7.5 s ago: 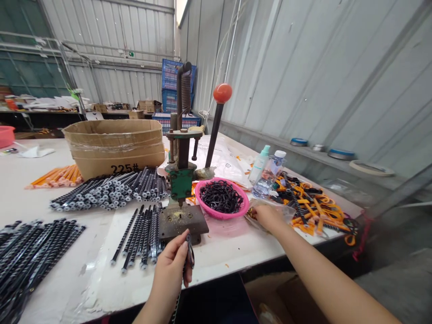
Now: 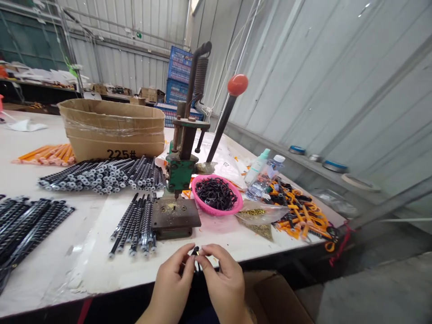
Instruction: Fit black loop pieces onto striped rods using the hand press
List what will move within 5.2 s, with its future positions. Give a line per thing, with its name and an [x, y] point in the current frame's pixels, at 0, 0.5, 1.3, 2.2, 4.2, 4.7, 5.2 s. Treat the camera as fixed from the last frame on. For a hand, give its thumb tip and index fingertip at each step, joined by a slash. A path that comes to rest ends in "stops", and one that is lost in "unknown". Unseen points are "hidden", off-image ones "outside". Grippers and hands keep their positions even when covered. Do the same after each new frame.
press lever with orange knob: [224, 118] [224, 118] [224, 118] [214, 213] [223, 119] stops
black striped rod: [187, 263] [142, 249] [145, 216] [146, 210] hidden hidden hidden
black striped rod: hidden hidden hidden hidden [120, 227] [110, 223] [159, 265]
black loop piece: [197, 262] [185, 239] [182, 207] [182, 208] hidden hidden hidden
left hand: [192, 256]/[194, 246] [176, 241]/[183, 238] [163, 211]/[172, 206] [163, 210]/[173, 206] [131, 205]/[129, 203] [130, 196]/[133, 197] [170, 235]/[167, 245]
right hand: [202, 255]/[201, 252] [180, 241]/[177, 238] [192, 194]/[185, 187] [215, 281]/[216, 279] unknown

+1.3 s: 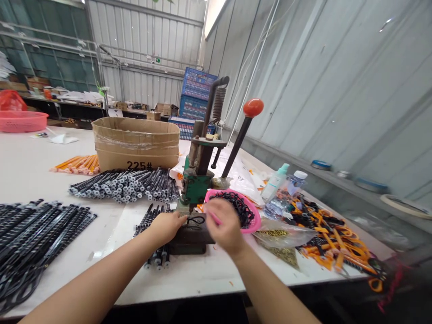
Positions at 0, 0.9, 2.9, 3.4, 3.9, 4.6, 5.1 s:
press lever with orange knob: [240, 138] [231, 228] [240, 134] stops
black striped rod: hidden hidden [136, 233] [129, 229] [178, 276] [203, 276] [193, 280]
black loop piece: hidden hidden hidden hidden [231, 204] [216, 270] [202, 279]
left hand: [178, 222]/[187, 217] [178, 220]/[188, 217] [147, 212]/[145, 210] [148, 204]/[150, 205] [188, 246]/[185, 256] [214, 270]/[205, 259] [201, 264]/[201, 253]
right hand: [208, 206]/[201, 199] [233, 302]/[234, 301] unknown

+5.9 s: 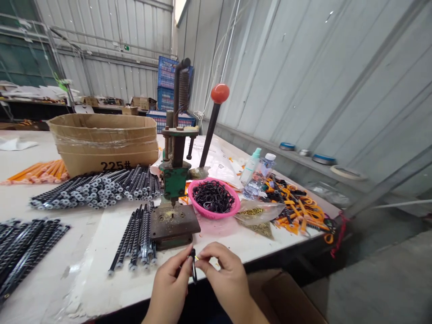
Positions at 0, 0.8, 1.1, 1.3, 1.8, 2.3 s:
black striped rod: [188, 267] [194, 274] [153, 277] [144, 238] [144, 222] [145, 222]
black loop piece: [194, 269] [201, 267] [196, 257] [184, 226] [179, 210] [180, 214]
left hand: [192, 257]/[193, 245] [195, 279]/[199, 261] [183, 259]/[187, 246] [171, 229]/[177, 229] [165, 215]/[171, 213] [160, 222]/[172, 214]
right hand: [199, 259]/[201, 260] [199, 270]/[204, 263] [190, 257]/[185, 253] [182, 227]/[177, 225] [175, 212]/[172, 211] [208, 144]/[216, 129]

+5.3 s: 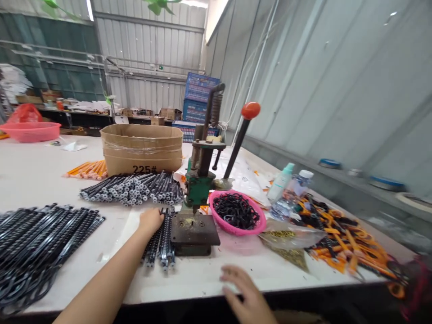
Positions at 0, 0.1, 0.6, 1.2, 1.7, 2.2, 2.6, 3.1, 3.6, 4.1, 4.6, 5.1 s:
press lever with orange knob: [238, 140] [238, 140] [238, 140] [238, 140] [238, 140] [238, 140] [238, 140] [238, 140] [238, 140] [238, 140] [240, 137] [239, 233]
black striped rod: [151, 239] [152, 237] [160, 241] [198, 292] [189, 297] [191, 293] [195, 281] [205, 280] [166, 240] [167, 223] stops
black loop piece: hidden hidden [238, 209] [215, 269] [204, 282] [203, 285] [205, 282] [213, 283] [202, 233] [198, 217] [201, 220] [202, 221]
left hand: [163, 215]/[162, 217] [163, 215]/[163, 216] [160, 219]/[159, 219] [210, 266]/[202, 254] [200, 269]/[201, 255] [199, 267]/[201, 258] [203, 267]/[207, 255] [207, 275]/[216, 259] [193, 234]/[197, 238] [186, 220]/[191, 220] [182, 224]/[192, 219] [183, 224]/[193, 220]
right hand: [224, 286]/[217, 279] [236, 239]/[231, 232] [240, 209]/[239, 208] [223, 275]/[216, 276] [275, 239]/[276, 244] [269, 227]/[273, 230] [270, 233]/[268, 234] [209, 270]/[215, 273] [201, 233]/[197, 231] [196, 220]/[192, 219] [282, 101]/[243, 122] [239, 306]/[240, 317]

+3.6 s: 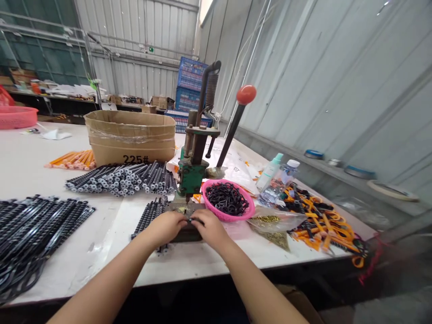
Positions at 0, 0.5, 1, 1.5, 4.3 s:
press lever with orange knob: [233, 126] [233, 126] [233, 125] [228, 219] [233, 126]
black striped rod: [159, 229] [159, 212] [159, 209] [159, 209] hidden
black loop piece: [194, 221] [190, 206] [193, 208] [194, 209] hidden
left hand: [186, 222]/[189, 225] [178, 209]/[183, 209] [174, 213]/[184, 208] [175, 213]/[185, 209] [147, 202]/[148, 204]
right hand: [193, 221]/[189, 219] [188, 208]/[184, 207] [278, 84]/[238, 108] [228, 284]/[228, 293] [213, 269]/[206, 263]

